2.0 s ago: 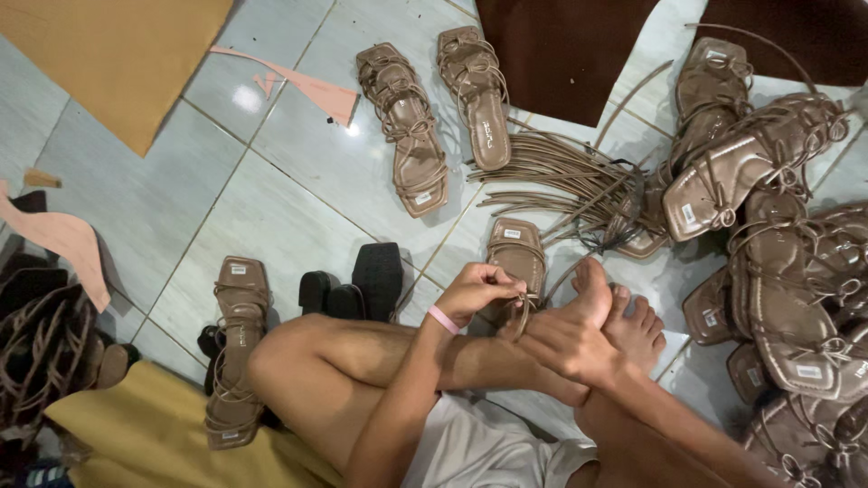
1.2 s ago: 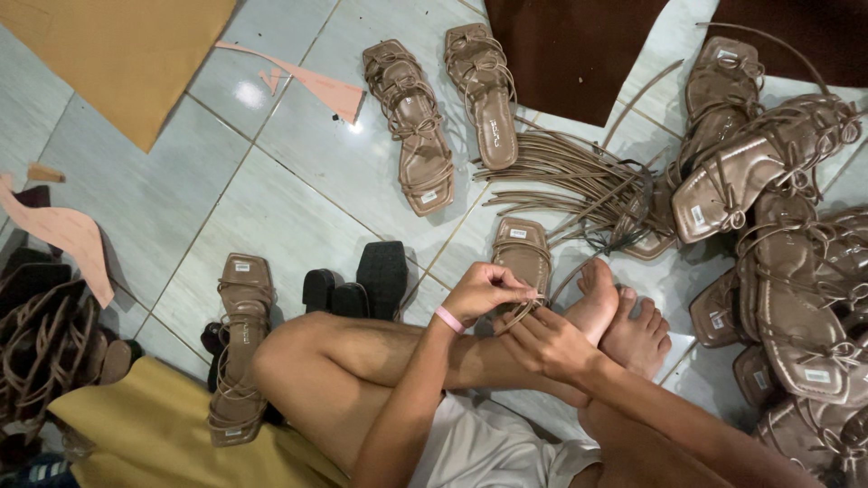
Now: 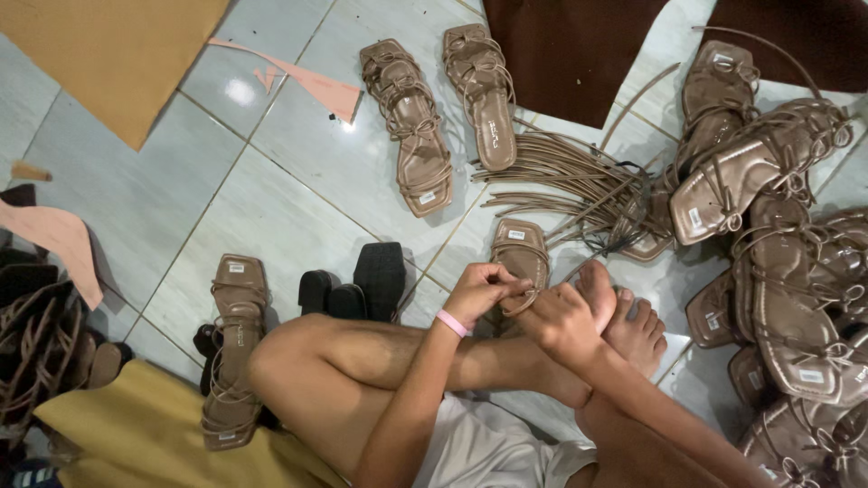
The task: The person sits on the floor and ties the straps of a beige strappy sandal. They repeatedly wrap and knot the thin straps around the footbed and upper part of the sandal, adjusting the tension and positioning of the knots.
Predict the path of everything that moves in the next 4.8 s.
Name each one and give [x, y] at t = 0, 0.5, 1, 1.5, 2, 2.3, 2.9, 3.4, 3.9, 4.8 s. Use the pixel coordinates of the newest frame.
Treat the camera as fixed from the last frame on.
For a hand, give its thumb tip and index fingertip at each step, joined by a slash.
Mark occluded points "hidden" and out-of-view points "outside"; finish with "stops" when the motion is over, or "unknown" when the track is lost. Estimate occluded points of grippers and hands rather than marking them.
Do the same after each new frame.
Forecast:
left hand: [526, 284]/[519, 287] [522, 288]/[521, 288] [520, 292]/[522, 289] [519, 287]/[519, 287] [518, 287]/[520, 287] [517, 285]/[519, 287] [523, 286]/[520, 283] [528, 290]/[519, 282] [529, 276]/[521, 269] [531, 280]/[527, 275]
right hand: [527, 313]/[510, 299] [533, 300]/[538, 287] [644, 290]/[644, 295] [598, 318]/[582, 305] [557, 298]/[551, 300] [558, 317]/[571, 315] [558, 323]/[541, 280] [546, 295]/[534, 283] [547, 290]/[543, 276] [534, 294]/[534, 280]

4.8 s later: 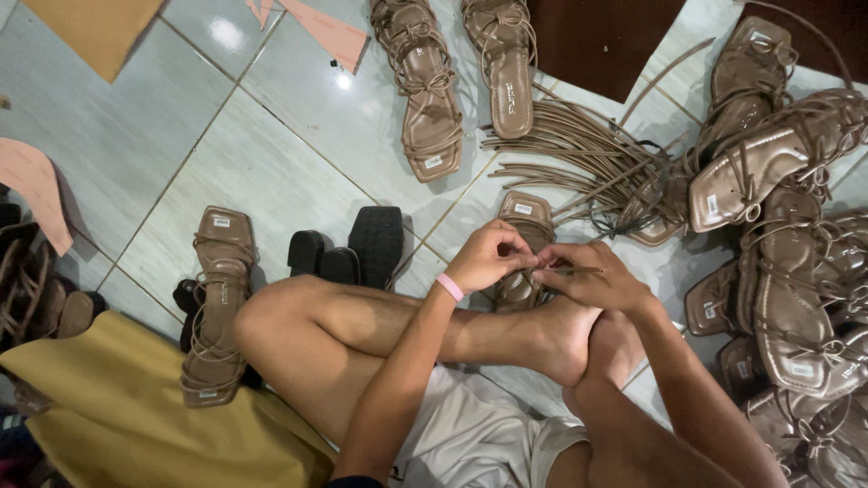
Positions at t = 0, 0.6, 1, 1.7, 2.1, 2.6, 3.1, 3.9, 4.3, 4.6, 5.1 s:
left hand: [534, 263]/[530, 257] [537, 261]/[524, 257] [536, 259]/[530, 256] [537, 276]/[536, 265] [534, 277]/[533, 269] [528, 262]/[520, 263] [524, 252]/[515, 259] [534, 275]/[537, 264] [532, 276]/[538, 270] [528, 287]/[533, 256] [528, 274]/[525, 259]
right hand: [538, 278]/[538, 264] [560, 291]/[564, 282] [559, 294]/[563, 284] [556, 290]/[561, 284] [560, 302]/[562, 293] [550, 290]/[555, 280] [552, 299]/[553, 289] [555, 294]/[558, 288] [560, 307]/[559, 299] [564, 298]/[564, 285] [602, 260]/[611, 240]

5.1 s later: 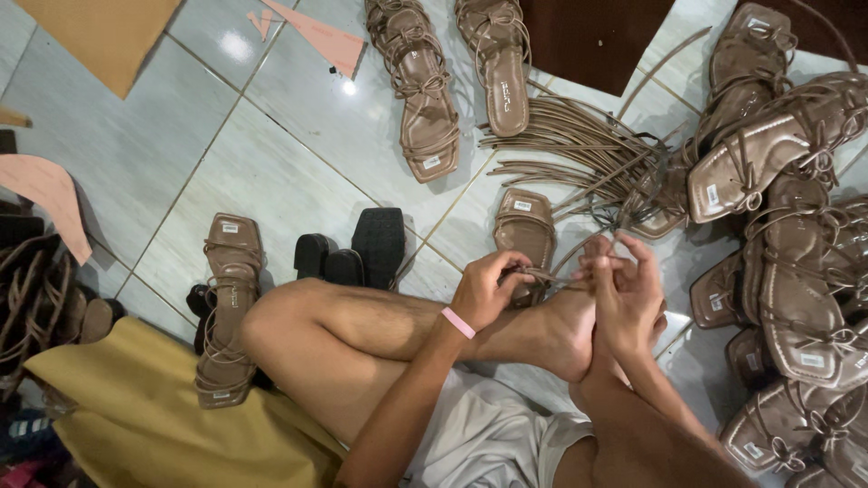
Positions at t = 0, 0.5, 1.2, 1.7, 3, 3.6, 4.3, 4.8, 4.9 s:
left hand: [527, 276]/[523, 261] [525, 273]/[523, 261] [526, 275]/[526, 261] [509, 268]/[510, 254] [496, 314]/[505, 308] [510, 283]/[508, 277] [521, 271]/[519, 268] stops
right hand: [600, 261]/[608, 240] [570, 280]/[567, 269] [560, 277]/[548, 265] [535, 286]/[536, 260] [534, 284]/[534, 264] [534, 280]/[535, 261] [535, 278]/[535, 257] [542, 285]/[534, 245] [542, 284]/[532, 246]

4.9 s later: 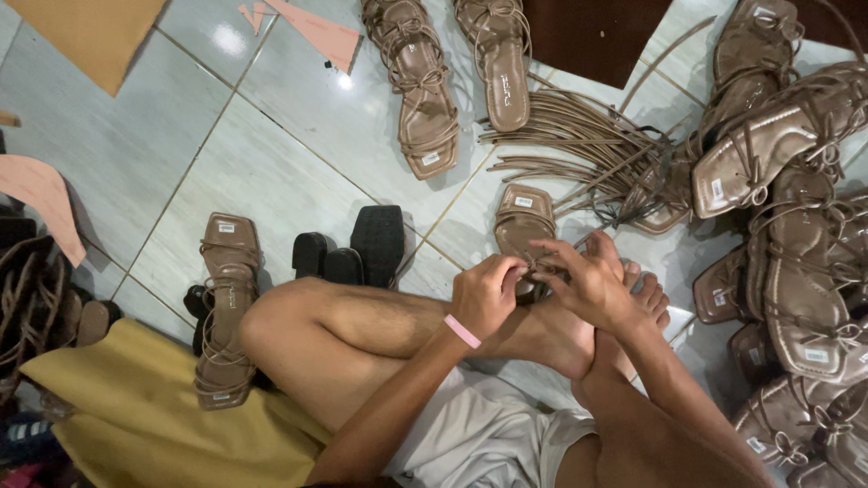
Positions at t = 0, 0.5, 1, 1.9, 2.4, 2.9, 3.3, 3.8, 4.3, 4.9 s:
left hand: [518, 267]/[520, 264] [519, 263]/[519, 262] [524, 278]/[517, 246] [527, 277]/[523, 266] [523, 270]/[522, 268] [519, 269]/[521, 267] [522, 268]/[519, 263] [520, 259]/[514, 260] stops
right hand: [545, 280]/[534, 242] [536, 277]/[533, 248] [536, 284]/[533, 261] [550, 271]/[542, 260] [548, 274]/[536, 263] [550, 261]/[545, 252] [539, 277]/[536, 255] [530, 280]/[533, 264] stops

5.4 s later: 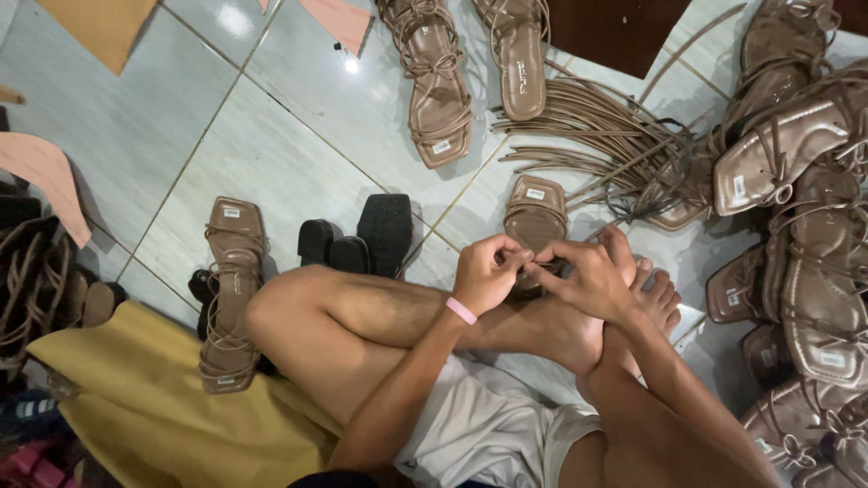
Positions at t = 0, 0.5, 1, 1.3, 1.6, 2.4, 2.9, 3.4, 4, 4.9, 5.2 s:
left hand: [529, 252]/[522, 255] [523, 251]/[521, 249] [530, 257]/[526, 259] [527, 251]/[522, 256] [545, 273]/[540, 247] [531, 253]/[533, 243] [530, 255]/[531, 256] [528, 252]/[524, 254] [531, 249]/[527, 246] [530, 251]/[524, 251] [519, 276]/[519, 248]
right hand: [532, 272]/[537, 259] [539, 284]/[547, 256] [560, 279]/[548, 269] [561, 277]/[555, 270] [571, 272]/[560, 270] [565, 276]/[563, 268] [540, 271]/[545, 255] [535, 274]/[546, 260] [531, 266]/[543, 251] [539, 277]/[538, 261] [564, 264]/[552, 247]

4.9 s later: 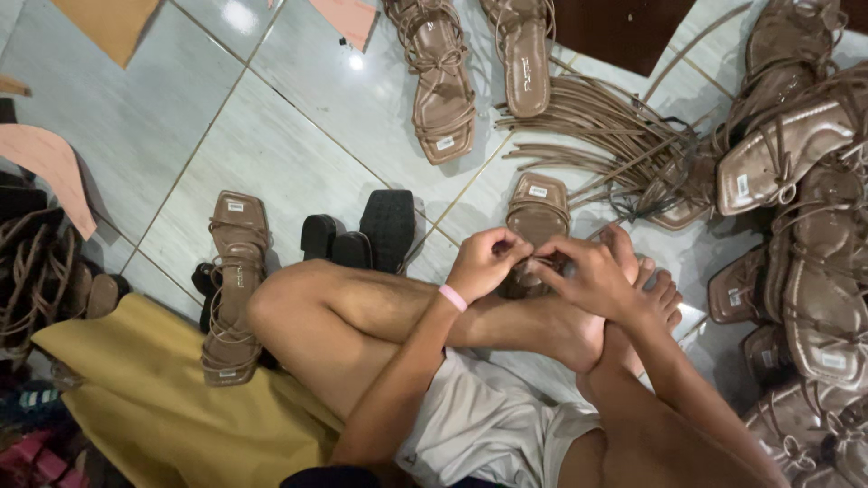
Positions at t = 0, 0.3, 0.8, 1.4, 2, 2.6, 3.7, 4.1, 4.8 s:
left hand: [529, 248]/[524, 248] [518, 273]/[518, 245] [533, 276]/[519, 262] [538, 271]/[535, 243] [542, 282]/[537, 246] [541, 279]/[537, 249] [527, 254]/[526, 251] [523, 250]/[523, 249] [538, 277]/[535, 238]
right hand: [538, 274]/[537, 258] [563, 261]/[551, 244] [558, 259]/[554, 249] [558, 257]/[555, 248] [564, 255]/[558, 230] [567, 247]/[560, 240] [557, 265]/[560, 252] [558, 261]/[563, 254] [559, 255]/[561, 244]

